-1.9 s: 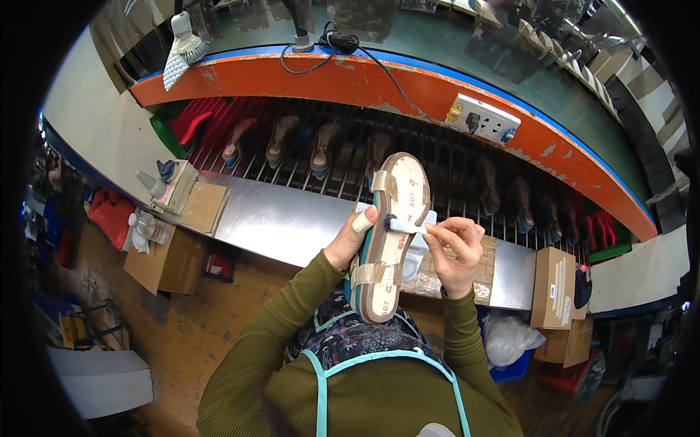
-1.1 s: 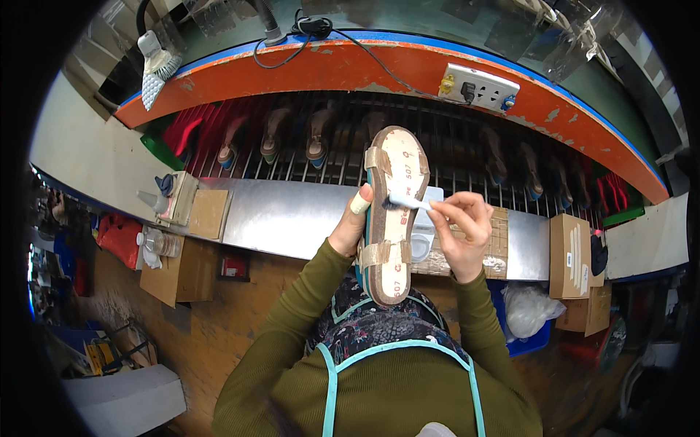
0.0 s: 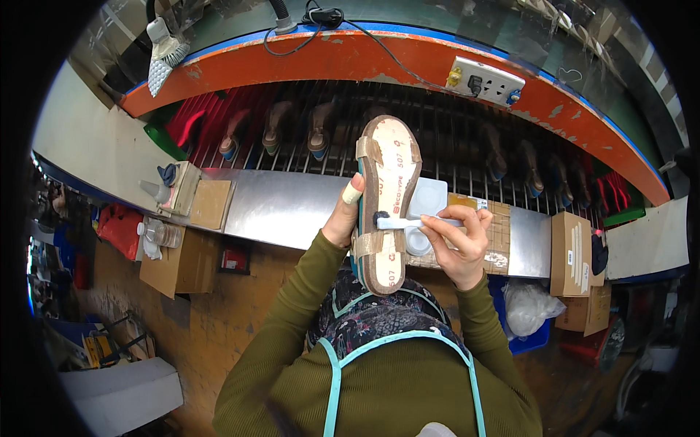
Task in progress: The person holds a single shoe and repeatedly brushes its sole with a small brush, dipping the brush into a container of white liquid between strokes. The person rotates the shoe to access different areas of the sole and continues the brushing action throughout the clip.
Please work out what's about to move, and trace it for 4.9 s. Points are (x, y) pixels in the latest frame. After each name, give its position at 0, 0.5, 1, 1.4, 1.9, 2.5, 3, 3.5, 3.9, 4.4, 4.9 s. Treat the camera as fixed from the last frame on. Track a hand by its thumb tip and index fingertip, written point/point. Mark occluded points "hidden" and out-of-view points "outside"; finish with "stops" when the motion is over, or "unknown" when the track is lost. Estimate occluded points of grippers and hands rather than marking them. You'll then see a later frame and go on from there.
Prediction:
blue strapped shoe with beige sole: (385, 203) (385, 203) (364, 201) (357, 195) (354, 188) (337, 176) (335, 179) (350, 178) (351, 183) (361, 188) (374, 190)
small white brush: (412, 223) (425, 181) (397, 212) (394, 228) (401, 233) (398, 227) (400, 248) (393, 243) (391, 257) (398, 254) (405, 232)
left hand: (354, 174)/(392, 174) (354, 174)/(393, 171) (327, 175)/(368, 168) (324, 173)/(362, 170) (320, 165)/(356, 159) (306, 176)/(329, 164) (294, 162)/(326, 146) (307, 148)/(354, 141) (314, 158)/(358, 149) (321, 160)/(368, 152) (335, 167)/(380, 164)
right hand: (422, 229)/(426, 218) (430, 201)/(436, 190) (415, 218)/(416, 211) (405, 237)/(408, 226) (409, 236)/(411, 224) (409, 238)/(412, 228) (409, 251)/(412, 238) (404, 248)/(406, 235) (402, 260)/(403, 248) (407, 260)/(411, 245) (417, 238)/(421, 227)

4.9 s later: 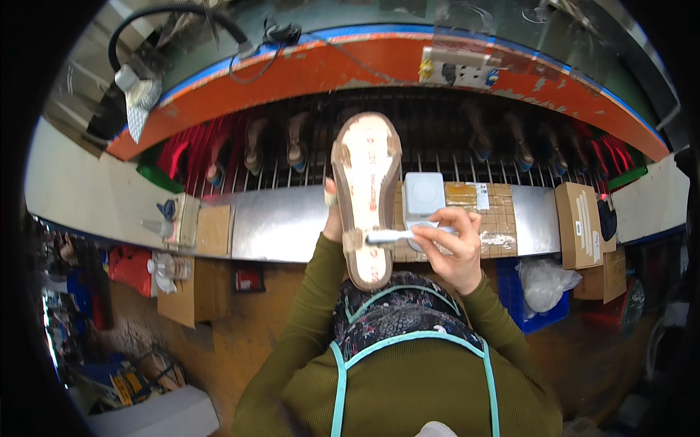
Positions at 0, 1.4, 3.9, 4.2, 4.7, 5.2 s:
blue strapped shoe with beige sole: (366, 197) (334, 208) (406, 127) (394, 128) stops
small white brush: (402, 235) (430, 240) hidden hidden hidden (516, 162)
left hand: (322, 182)/(369, 168) (280, 199)/(320, 178) (279, 209)/(300, 206) (281, 190)/(302, 191) (276, 196)/(294, 198) (380, 200)/(390, 191)
right hand: (416, 239)/(418, 228) (441, 242)/(442, 242) (404, 149)/(427, 139) (415, 154)/(428, 143) (456, 145)/(473, 142) (487, 183)/(506, 176)

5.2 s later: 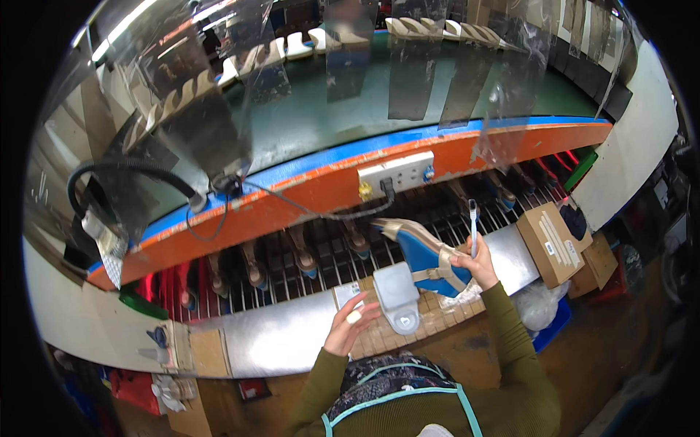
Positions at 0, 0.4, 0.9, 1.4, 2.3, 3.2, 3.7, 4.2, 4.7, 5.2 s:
small white brush: (474, 227) (428, 292) (386, 309) (427, 318) (422, 311) (389, 270) (391, 294) (406, 314) (388, 300) (391, 325)
blue strapped shoe with beige sole: (427, 258) (387, 384) (364, 390) (297, 366) (358, 363) (373, 425) (368, 398) (367, 384) (363, 420) (351, 402)
left hand: (358, 309)/(364, 293) (389, 375)/(382, 322) (379, 376)/(365, 335) (322, 384)/(254, 345) (337, 340)/(303, 318) (371, 331)/(354, 325) (351, 328)/(325, 302) (345, 324)/(310, 292) (364, 332)/(341, 327) (352, 326)/(330, 323)
right hand: (452, 257)/(468, 243) (422, 350)/(424, 306) (389, 360)/(402, 326) (434, 318)/(438, 318) (430, 316)/(432, 313) (401, 277)/(406, 265) (404, 293)/(404, 283) (418, 313)/(416, 304) (407, 303)/(411, 291) (403, 326)/(404, 315)

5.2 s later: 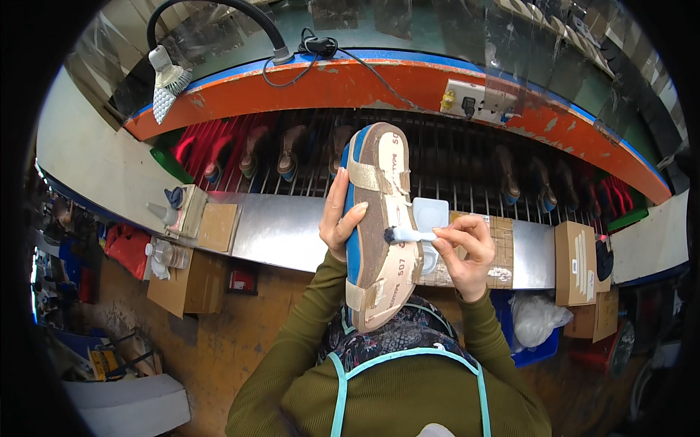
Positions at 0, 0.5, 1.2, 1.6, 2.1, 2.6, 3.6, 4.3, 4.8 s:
small white brush: (418, 236) (415, 262) (418, 261) (405, 233) (399, 251) (392, 240) (428, 251) (434, 267) (427, 272)
blue strapped shoe with beige sole: (381, 227) (386, 221) (374, 216) (367, 218) (354, 210) (354, 203) (381, 214) (384, 226) (375, 224)
left hand: (380, 221)/(363, 205) (383, 207)/(362, 187) (385, 210)/(355, 182) (368, 209)/(348, 187) (357, 202)/(332, 177) (358, 195)/(331, 169) (383, 204)/(369, 172) (379, 212)/(388, 180) (393, 217)/(380, 181)
right hand: (429, 243)/(435, 230) (421, 266)/(433, 254) (430, 267)/(432, 258) (418, 243)/(423, 234) (411, 255)/(411, 247) (405, 248)/(411, 236) (435, 268)/(446, 253) (437, 278)/(450, 265) (433, 276)/(446, 262)

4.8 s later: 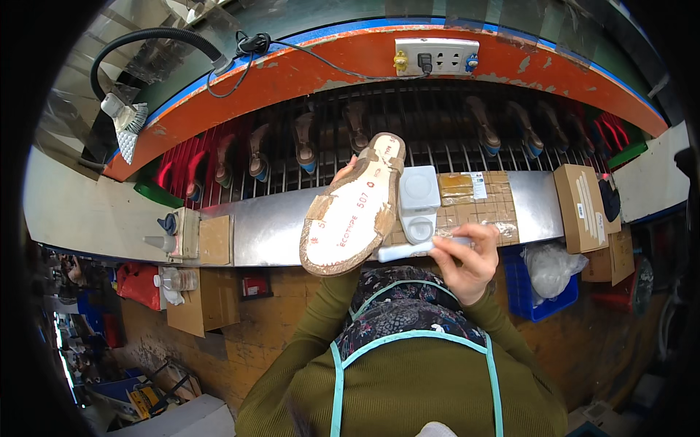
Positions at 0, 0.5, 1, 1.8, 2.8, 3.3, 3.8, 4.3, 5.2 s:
small white brush: (418, 248) (376, 221) (440, 232) (435, 235) (386, 169) (386, 170) (397, 191) (404, 207) (374, 236)
blue strapped shoe with beige sole: (355, 208) (350, 195) (300, 197) (328, 227) (371, 212) (365, 211) (371, 207) (372, 190) (329, 207)
left hand: (371, 197)/(353, 161) (357, 190)/(331, 164) (289, 216)/(274, 188) (281, 218)/(310, 196) (353, 216)/(365, 192) (334, 190)/(367, 187) (334, 178)/(370, 175) (337, 159)/(371, 156) (287, 193)/(318, 175)
right hand: (426, 250)/(435, 235) (390, 233)/(394, 214) (449, 235)/(452, 237) (443, 241)/(443, 244) (403, 177)/(410, 165) (402, 177)/(407, 163) (411, 198)/(417, 185) (421, 211)/(424, 200) (393, 242)/(396, 231)

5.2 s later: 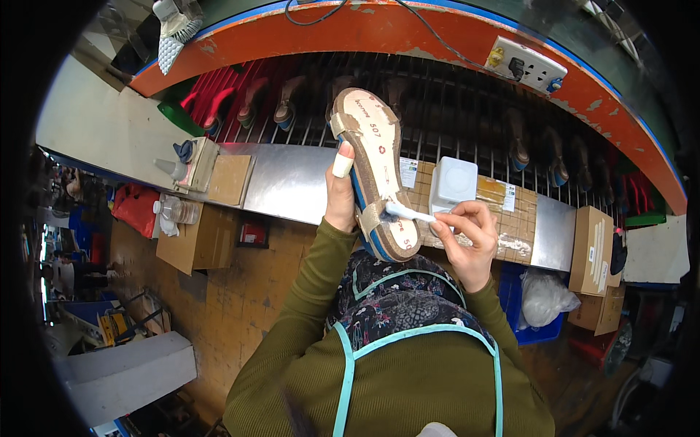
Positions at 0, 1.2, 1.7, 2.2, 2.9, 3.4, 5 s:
small white brush: (416, 215) (416, 228) (420, 210) (418, 237) (409, 242) (400, 246) hidden
blue strapped shoe with beige sole: (376, 173) (365, 159) (383, 156) (385, 159) (381, 163) (374, 161) (454, 140)
left hand: (339, 145)/(371, 138) (323, 118)/(363, 112) (348, 107)/(387, 109) (350, 110)/(391, 112) (342, 121)/(392, 119) (336, 121)/(375, 122) (331, 152)/(343, 150)
right hand: (432, 227)/(438, 217) (434, 233)/(440, 221) (437, 221)/(445, 207) (432, 242)/(440, 231) (426, 241)/(431, 229) (417, 243)/(419, 231) (462, 128)/(478, 130)

